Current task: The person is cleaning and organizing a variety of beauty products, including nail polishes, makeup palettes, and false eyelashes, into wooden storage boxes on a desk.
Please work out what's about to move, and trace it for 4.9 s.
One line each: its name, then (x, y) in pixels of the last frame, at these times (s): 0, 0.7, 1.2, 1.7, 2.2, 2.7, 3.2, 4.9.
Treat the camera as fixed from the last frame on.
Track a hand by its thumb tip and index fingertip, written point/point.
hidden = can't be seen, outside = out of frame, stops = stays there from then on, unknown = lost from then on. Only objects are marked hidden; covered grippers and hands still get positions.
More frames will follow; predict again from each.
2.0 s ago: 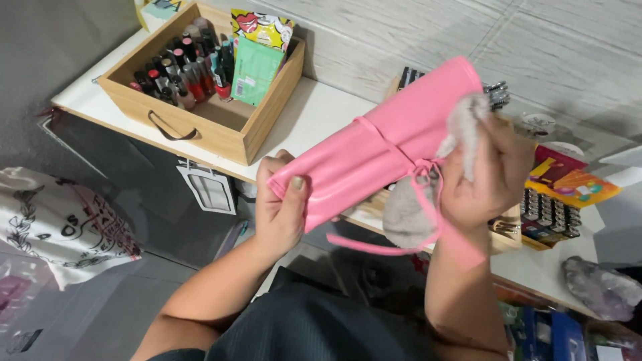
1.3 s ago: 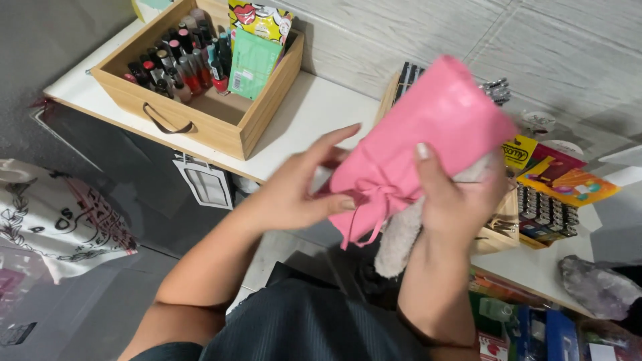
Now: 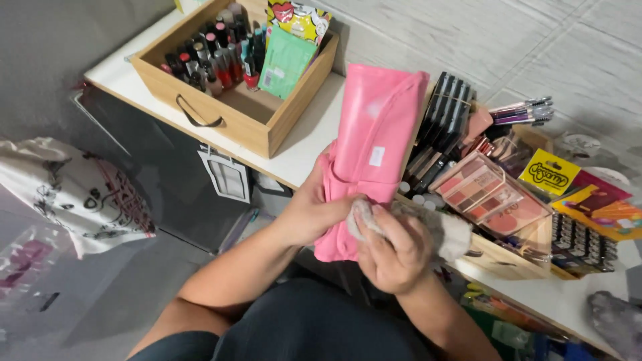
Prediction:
pink roll-up pouch: (369, 160) (366, 162) (394, 187) (397, 157) (148, 32) (151, 45) (177, 46) hidden
fluffy grey cloth: (421, 226) (400, 195) (406, 217) (340, 282) (310, 210) (322, 201) (332, 193) (606, 267)
left hand: (362, 195)/(347, 135) (361, 197)/(365, 159) (357, 183)/(372, 165) (350, 175)/(358, 138) (120, 73)/(102, 33) (128, 34)/(127, 21) (162, 47)/(157, 47) (406, 109)/(393, 83)
right hand: (367, 238)/(369, 219) (386, 180)/(409, 147) (385, 232)/(399, 206) (392, 196)/(389, 167) (320, 190)/(325, 173) unknown

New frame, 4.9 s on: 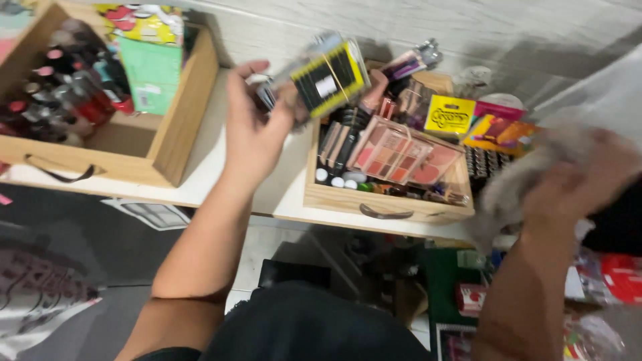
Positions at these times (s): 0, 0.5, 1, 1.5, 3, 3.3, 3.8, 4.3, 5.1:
fluffy grey cloth: (527, 180) (491, 175) (491, 175) (491, 175) (491, 175) (491, 175) (491, 175) (491, 175) (526, 168)
yellow and black eyelash case: (321, 82) (347, 167) (343, 183) (328, 209) (110, 224) (207, 213) (247, 178) (240, 163) (250, 157)
tan rubber band: (333, 75) (342, 148) (339, 163) (380, 181) hidden hidden hidden hidden hidden
left hand: (289, 97)/(267, 72) (311, 183)/(303, 137) (324, 200)/(310, 150) (310, 216)/(313, 168) (94, 246)/(79, 187) (186, 215)/(191, 176) (237, 162)/(227, 155) (245, 183)/(212, 142) (254, 187)/(214, 138)
right hand: (582, 180)/(592, 175) (439, 196)/(434, 192) (374, 182)/(365, 185) (438, 169)/(421, 188) (230, 180)/(223, 171) (234, 261)/(241, 186) (263, 206)/(254, 154) (269, 187)/(256, 140) (536, 177)/(555, 180)

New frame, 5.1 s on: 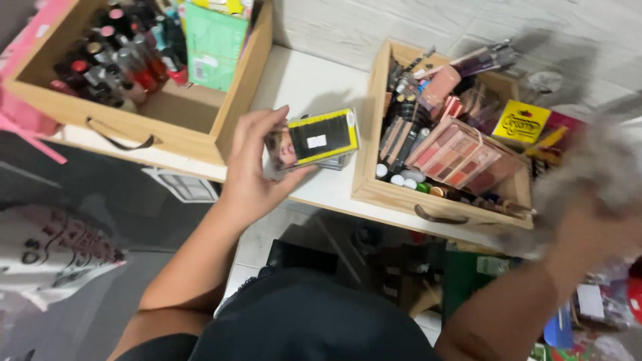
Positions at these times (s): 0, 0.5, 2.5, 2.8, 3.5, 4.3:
fluffy grey cloth: (577, 180) (366, 218) (332, 215) (375, 179) (377, 187) (306, 242)
yellow and black eyelash case: (315, 138) (366, 169) (299, 157) (313, 167) (309, 171) (314, 166)
left hand: (313, 170)/(284, 114) (349, 204)/(329, 159) (278, 145)/(302, 112) (290, 148)/(322, 134) (277, 141)/(295, 127) (320, 192)/(317, 153)
right hand: (589, 192)/(610, 197) (382, 227)/(395, 214) (304, 230)/(298, 229) (364, 176)/(384, 141) (358, 187)/(377, 159) (301, 264)/(289, 258)

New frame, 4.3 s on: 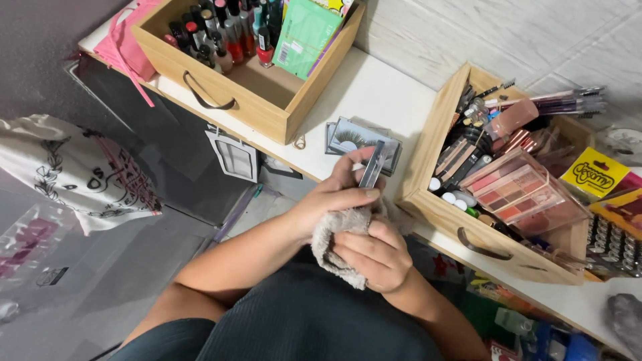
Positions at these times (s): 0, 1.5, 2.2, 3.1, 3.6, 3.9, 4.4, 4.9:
fluffy grey cloth: (343, 239) (482, 250) (440, 206) (408, 185) (373, 215) (414, 186) (430, 250) (490, 271)
yellow and black eyelash case: (371, 168) (373, 105) (373, 105) (373, 105) (373, 105) (373, 105) (373, 105) hidden
case of black false eyelashes: (361, 139) (373, 131) (387, 194) (395, 165) (382, 153) (383, 175) (363, 102) (379, 91)
left hand: (372, 194)/(375, 157) (359, 155)/(365, 105) (379, 215)/(377, 170) (369, 196)/(395, 156) (352, 172)/(367, 161) (360, 184)/(382, 179) (342, 123)/(345, 119) (368, 108)/(372, 87)
right hand: (341, 255)/(329, 248) (508, 253)/(511, 268) (417, 218)/(445, 209) (369, 205)/(399, 188) (371, 235)/(367, 216) (401, 195)/(408, 186) (435, 269)/(464, 268) (492, 287)/(519, 301)

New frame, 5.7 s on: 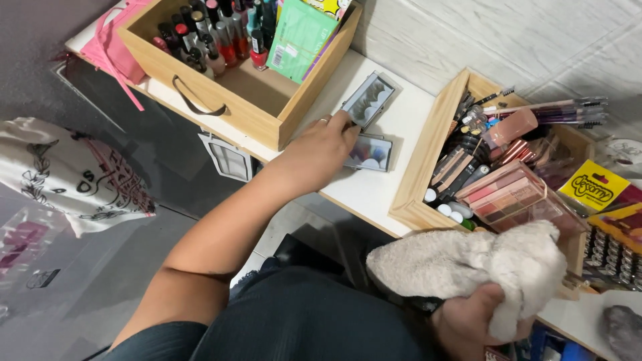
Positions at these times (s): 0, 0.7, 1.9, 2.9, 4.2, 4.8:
fluffy grey cloth: (476, 266) (433, 216) (439, 198) (460, 247) (456, 254) (353, 214)
case of multicolored false eyelashes: (365, 152) hidden (363, 260) (379, 82) (360, 103) (360, 103)
case of blue false eyelashes: (324, 147) (324, 147) (324, 147) (324, 147) (356, 151) (342, 224)
left hand: (338, 158)/(351, 135) (357, 231)/(357, 176) (355, 223)/(365, 208) (373, 104)/(374, 73) (339, 160)/(334, 128) (345, 210)/(343, 175)
right hand: (485, 272)/(512, 263) (419, 226)/(439, 215) (423, 195)/(438, 192) (469, 257)/(476, 255) (463, 272)/(476, 265) (348, 224)/(348, 222)

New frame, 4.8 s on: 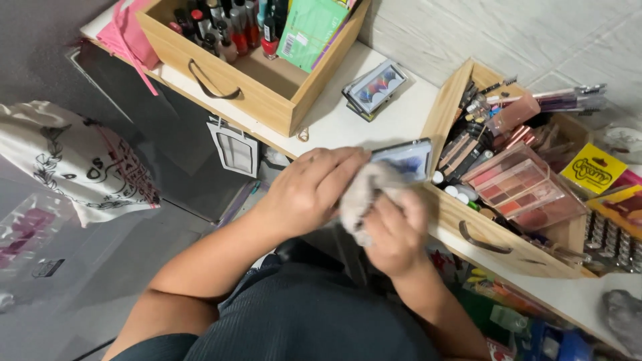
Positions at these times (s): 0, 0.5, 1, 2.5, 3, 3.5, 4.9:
fluffy grey cloth: (369, 196) (451, 199) (361, 218) hidden hidden (626, 254) (599, 262)
case of blue false eyelashes: (396, 163) (396, 183) (389, 156) (403, 79) (395, 75) (396, 88) (352, 160)
left hand: (366, 187)/(365, 152) (385, 211)/(383, 155) (342, 179)/(365, 192) (398, 106)/(373, 90) (380, 120)/(364, 58) (358, 120)/(363, 95) (341, 167)/(342, 120)
right hand: (364, 206)/(364, 204) (449, 178)/(489, 165) (360, 221)/(361, 218) unknown

